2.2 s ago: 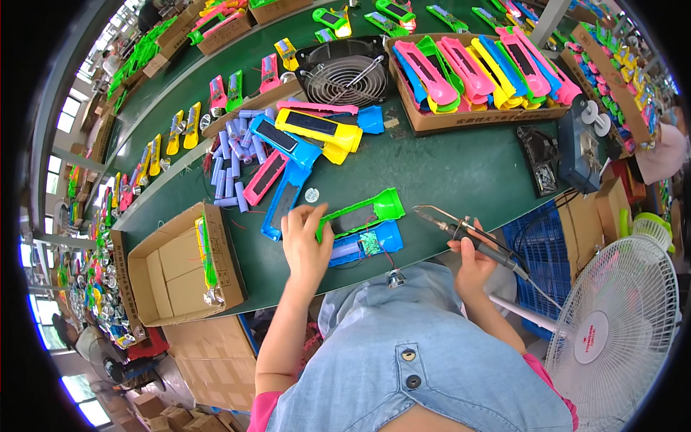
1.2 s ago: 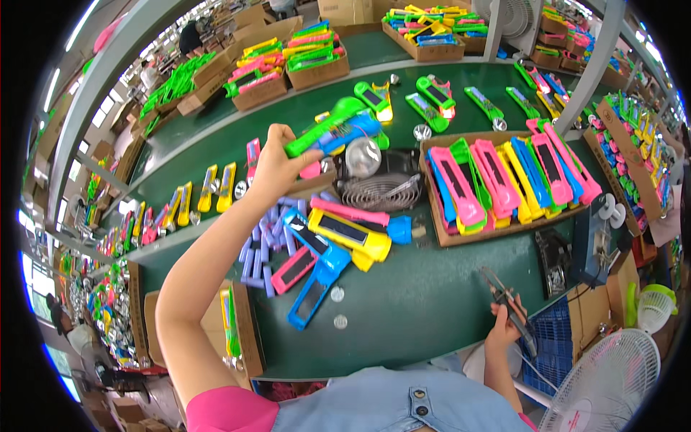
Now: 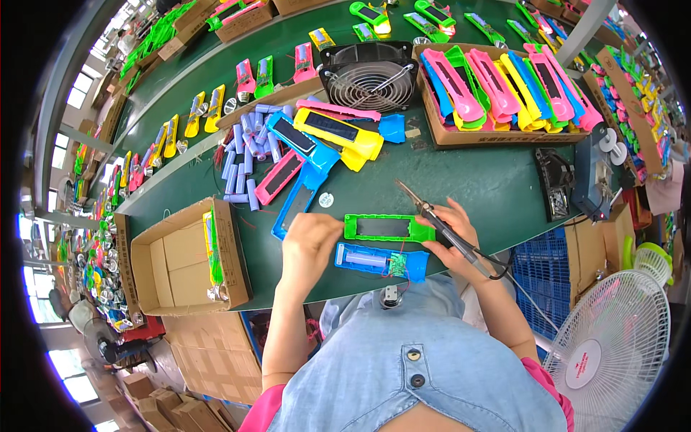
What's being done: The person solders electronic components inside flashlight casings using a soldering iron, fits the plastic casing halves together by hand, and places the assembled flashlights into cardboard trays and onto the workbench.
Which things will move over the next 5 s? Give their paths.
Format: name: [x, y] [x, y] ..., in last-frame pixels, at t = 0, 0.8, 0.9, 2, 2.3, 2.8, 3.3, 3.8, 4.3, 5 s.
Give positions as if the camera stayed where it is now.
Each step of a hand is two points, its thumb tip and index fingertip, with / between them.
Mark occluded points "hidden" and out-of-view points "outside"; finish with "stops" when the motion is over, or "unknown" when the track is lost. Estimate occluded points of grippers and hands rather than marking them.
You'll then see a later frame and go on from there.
soldering iron: [445, 230] [443, 236] [437, 241] [493, 232] [494, 226] [493, 231] [496, 230] [469, 108] [468, 232] [442, 230]
yellow casing half with battery and circuit: [322, 39] [322, 39] [322, 39] [322, 39] [322, 39] [345, 40] outside [354, 256] [369, 258] [369, 258]
pink casing half with solar panel: [452, 85] [452, 85] [452, 85] [452, 85] [452, 85] [452, 85] [452, 85] [449, 83] [412, 196] [392, 224]
left hand: [337, 234]/[340, 225] [349, 220]/[342, 209] [329, 202]/[319, 197] unknown
right hand: [425, 243]/[425, 217] [425, 245]/[429, 219] [425, 252]/[427, 235] [473, 233]/[493, 217] [476, 225]/[495, 211] [481, 236]/[494, 222] [483, 231]/[493, 219] [454, 112]/[468, 87] [450, 229]/[452, 211] [430, 231]/[434, 222]

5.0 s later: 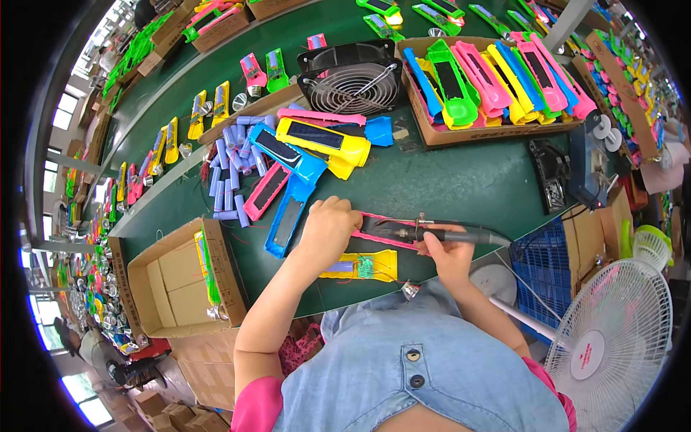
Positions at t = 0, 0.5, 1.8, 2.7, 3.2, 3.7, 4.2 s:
soldering iron: [437, 233] [431, 228] [450, 245] [454, 243] [452, 226] [468, 239] [403, 257]
pink casing half with solar panel: [387, 231] [391, 231] [400, 232] [376, 239] [379, 238] stops
left hand: [355, 227]/[356, 226] [354, 224]/[357, 224] [367, 235]/[371, 229] [374, 241]/[376, 240] stops
right hand: [426, 236]/[429, 226] [420, 226]/[421, 222] [429, 257]/[440, 231] [433, 255]/[440, 240] [433, 233]/[435, 223] [447, 242]/[449, 232] [391, 282]/[401, 243]

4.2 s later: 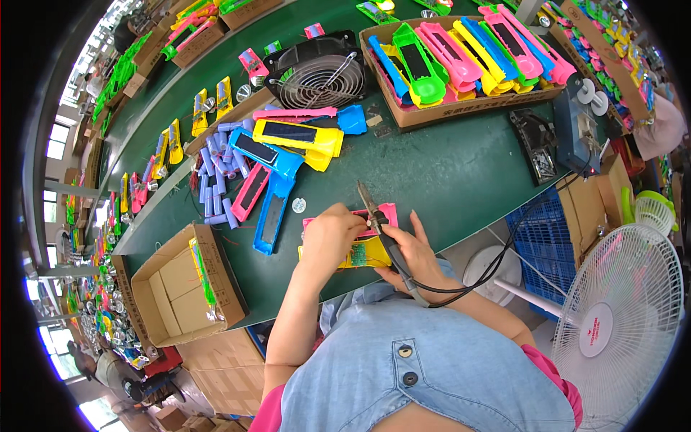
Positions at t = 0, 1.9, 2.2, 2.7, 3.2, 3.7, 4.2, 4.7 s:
soldering iron: [389, 243] [453, 241] [454, 243] [454, 245] [442, 252] [443, 255] [440, 255] [446, 253]
yellow casing half with battery and circuit: [358, 254] [359, 234] [361, 233] [353, 235] stops
pink casing half with solar panel: [362, 221] [356, 201] stops
left hand: [357, 230]/[356, 226] [358, 245]/[356, 243] [358, 244]/[354, 241] [344, 270]/[346, 262] [335, 259]/[336, 254] [358, 259]/[362, 243] stops
right hand: [380, 270]/[384, 228] [433, 242]/[438, 229] [439, 243]/[444, 229] [435, 248]/[442, 233] [428, 254]/[435, 239] stops

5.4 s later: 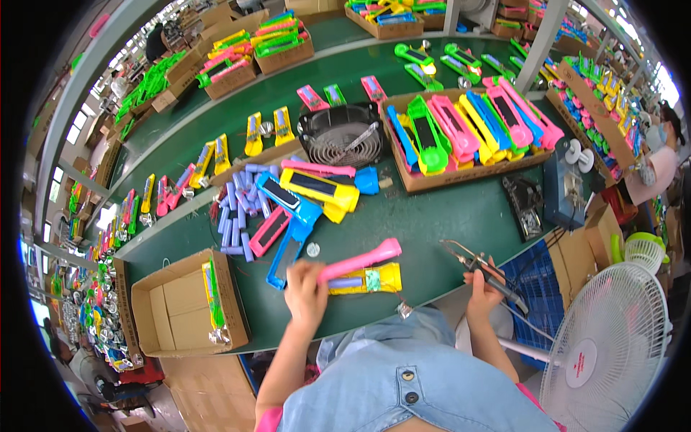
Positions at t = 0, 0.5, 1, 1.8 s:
soldering iron: [489, 279] [495, 257] [492, 264] [478, 206]
yellow casing half with battery and circuit: [362, 281] [362, 141] [334, 76] [349, 60]
pink casing half with solar panel: [360, 261] [343, 123] [317, 68] [337, 56]
green casing half with battery and circuit: [335, 95] [335, 95] [335, 95] [388, 184]
left hand: [325, 281]/[322, 269] [326, 168]/[297, 147] [331, 98]/[333, 80] [344, 187]/[363, 163]
right hand: [475, 272]/[484, 261] [485, 251]/[494, 243] [483, 261]/[490, 259] [462, 195]/[474, 185]

